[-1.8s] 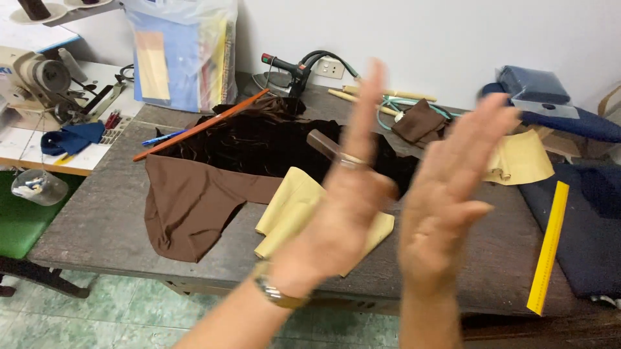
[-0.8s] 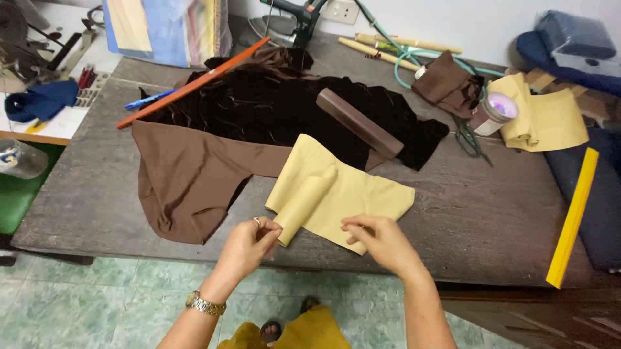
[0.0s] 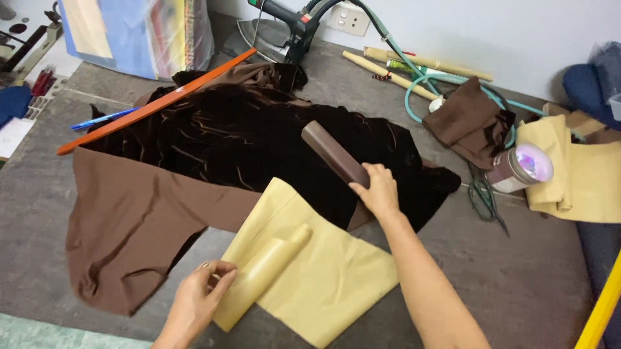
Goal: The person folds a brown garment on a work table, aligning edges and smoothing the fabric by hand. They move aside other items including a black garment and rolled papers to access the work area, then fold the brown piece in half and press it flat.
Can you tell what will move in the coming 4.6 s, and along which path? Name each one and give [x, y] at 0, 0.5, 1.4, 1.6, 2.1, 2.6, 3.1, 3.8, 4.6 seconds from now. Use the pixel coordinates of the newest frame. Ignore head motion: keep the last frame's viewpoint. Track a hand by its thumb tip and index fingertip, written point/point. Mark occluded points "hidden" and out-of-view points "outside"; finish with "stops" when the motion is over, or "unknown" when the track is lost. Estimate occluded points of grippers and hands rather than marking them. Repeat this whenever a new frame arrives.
long brown bar weight: [340, 159] [349, 130] [361, 87] [368, 92] stops
rolled yellow paper: [260, 276] [260, 276] [274, 270] [262, 281] [197, 235] [203, 244] [230, 230] [199, 195] [254, 204]
flat yellow paper pattern: [312, 267] [312, 267] [312, 267] [312, 267] [312, 267] [312, 267] [300, 272] [279, 225] [220, 106]
left hand: [232, 273]/[235, 275] [222, 267]/[228, 273] [285, 285]/[263, 256] [278, 288]/[264, 266] [210, 222]/[199, 209] [186, 233]/[184, 223] [248, 255]/[230, 206] [216, 204]/[212, 181] [257, 192]/[250, 171]
right hand: [352, 184]/[363, 164] [361, 155]/[375, 138] [372, 103]/[379, 88] [364, 165]/[363, 161] [374, 234]/[374, 229] [381, 261]/[388, 257] [359, 271]/[366, 254] [345, 220]/[347, 215] [266, 219]/[277, 194]

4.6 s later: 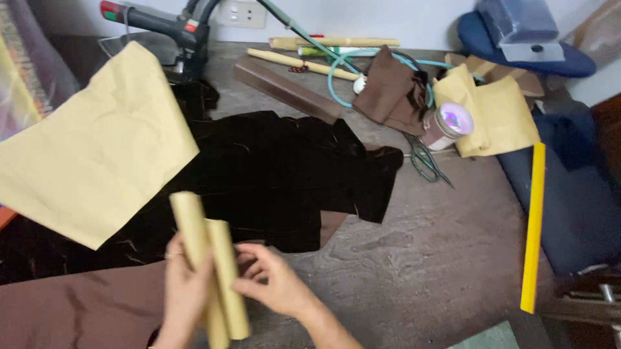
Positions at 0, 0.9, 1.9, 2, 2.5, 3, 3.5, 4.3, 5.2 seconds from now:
rolled yellow paper: [213, 271] [228, 260] [220, 180] stops
large black velvet fabric with brown backing: [209, 189] [209, 189] [209, 189] [209, 189] [209, 189] [244, 172] [225, 131] [230, 157] [226, 137]
brown garment piece: [391, 92] [391, 92] [391, 92] [391, 92] [399, 90] [354, 115] [321, 192] [338, 259] [280, 277]
left hand: [211, 253]/[193, 230] [230, 243]/[205, 217] [358, 110]/[351, 101] [363, 101]/[351, 94] [387, 98]/[376, 96] [366, 89]/[363, 87] [318, 186]/[305, 187] [219, 272]/[221, 250] [210, 269]/[192, 259]
right hand: [235, 285]/[236, 248] [356, 221]/[357, 209] [397, 125]/[392, 128] [398, 124]/[392, 126] [405, 121]/[392, 126] [315, 248]/[294, 228] [317, 123]/[310, 112] [380, 238]/[388, 246] [347, 268]/[337, 266]

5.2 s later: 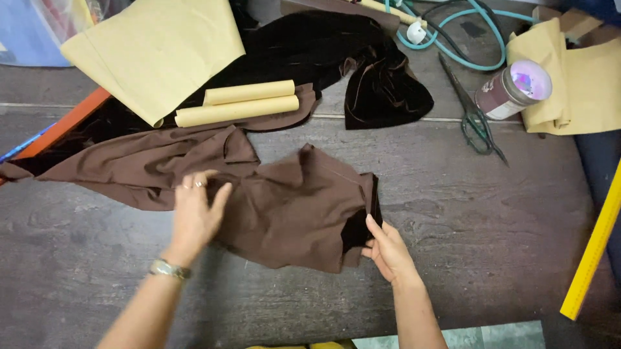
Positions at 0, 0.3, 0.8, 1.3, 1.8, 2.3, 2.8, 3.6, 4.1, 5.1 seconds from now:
brown garment piece: [296, 213] [293, 207] [294, 203] [311, 206] [312, 216] [313, 217] [312, 226] [316, 230] [318, 229] [325, 230]
left hand: [229, 188]/[215, 176] [222, 181]/[207, 159] [329, 256]/[331, 244] [287, 215]/[293, 216] [158, 272]/[163, 269] [175, 248]/[157, 234] [203, 188]/[204, 176] [283, 177]/[270, 162] [273, 175]/[267, 167] [231, 207]/[203, 199]
right hand: [364, 213]/[355, 212] [369, 214]/[356, 217] [377, 213]/[360, 217] [370, 215]/[365, 212] [432, 201]/[432, 199] [445, 235]/[444, 220] [440, 165]/[444, 167] [424, 176]/[421, 160] [444, 160]/[451, 151] [439, 169]/[444, 160]

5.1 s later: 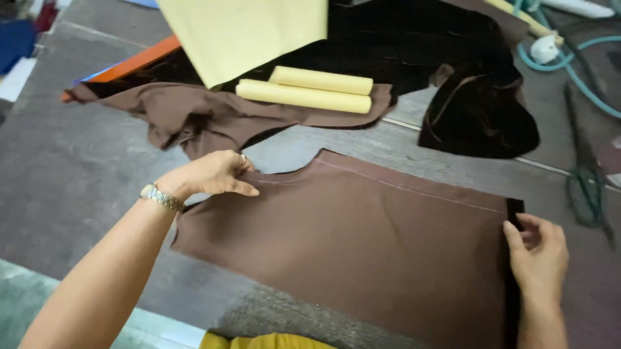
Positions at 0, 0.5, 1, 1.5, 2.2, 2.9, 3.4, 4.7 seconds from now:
large black velvet fabric with brown backing: [340, 53] [340, 53] [332, 53] [339, 56] [359, 41] [363, 47] stops
brown garment piece: [349, 247] [351, 244] [359, 243] [353, 245] [333, 231] [347, 236] [349, 239] [343, 238]
left hand: [257, 195]/[232, 178] [238, 189]/[217, 170] [188, 146]/[190, 124] [241, 125]/[246, 104] [228, 77]/[229, 75] [210, 172]/[197, 171] [208, 170]/[197, 171] [190, 171]/[191, 164]
right hand: [510, 226]/[520, 217] [502, 227]/[512, 220] [502, 230]/[512, 224] [508, 229]/[515, 225] [390, 81]/[376, 64] [408, 194]/[401, 187] [419, 213]/[411, 206] [495, 245]/[486, 236]

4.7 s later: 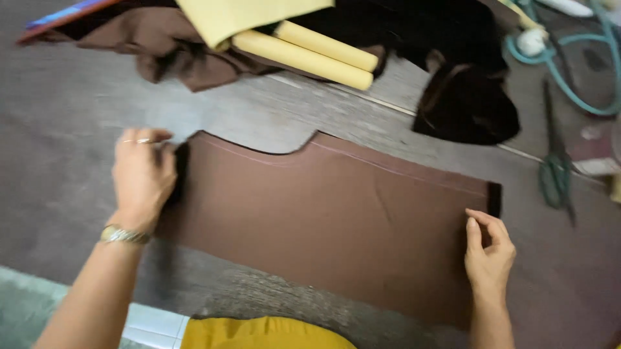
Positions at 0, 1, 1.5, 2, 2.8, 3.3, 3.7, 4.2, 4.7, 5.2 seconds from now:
left hand: [167, 145]/[168, 138] [187, 144]/[179, 141] [184, 141]/[178, 139] [197, 142]/[191, 136] [158, 150]/[156, 147] [181, 190]/[164, 187] [196, 155]/[178, 145] [198, 150]/[189, 143] [195, 147]/[190, 145] [188, 144]/[185, 141]
right hand: [475, 222]/[468, 213] [216, 138]/[213, 128] [207, 137]/[210, 132] [211, 138]/[213, 132] [215, 126]/[213, 120] [284, 143]/[282, 139] [339, 134]/[338, 128] [322, 138]/[319, 128] [323, 136]/[321, 130] [328, 132]/[325, 127]

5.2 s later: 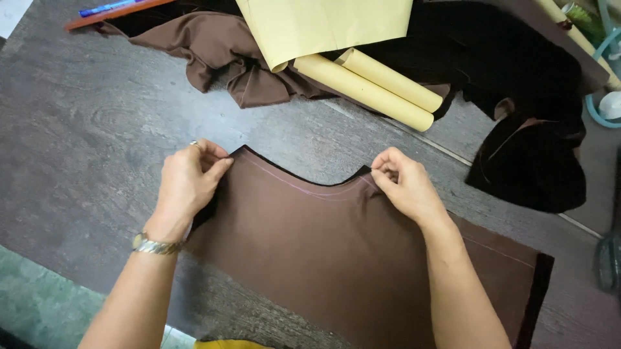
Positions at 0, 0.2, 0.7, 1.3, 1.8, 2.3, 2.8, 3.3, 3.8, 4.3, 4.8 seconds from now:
brown garment piece: [361, 260] [362, 261] [360, 258] [363, 254] [363, 252] [350, 267] [351, 269] [350, 251] stops
left hand: [227, 165]/[224, 160] [228, 169]/[225, 164] [230, 164]/[225, 161] [237, 152]/[231, 151] [222, 142]/[213, 133] [258, 258]/[263, 223] [201, 184]/[186, 167] [187, 159]/[172, 150] [366, 198]/[372, 192] [372, 221]/[383, 209] [367, 196]/[375, 170]
right hand: [376, 174]/[374, 168] [378, 182]/[375, 174] [377, 177]/[376, 172] [379, 169]/[377, 163] [377, 165]/[377, 156] [349, 218]/[345, 211] [390, 246]/[386, 239] [442, 274]/[446, 255] [398, 230]/[392, 222] [397, 230]/[393, 217] [414, 230]/[411, 217]

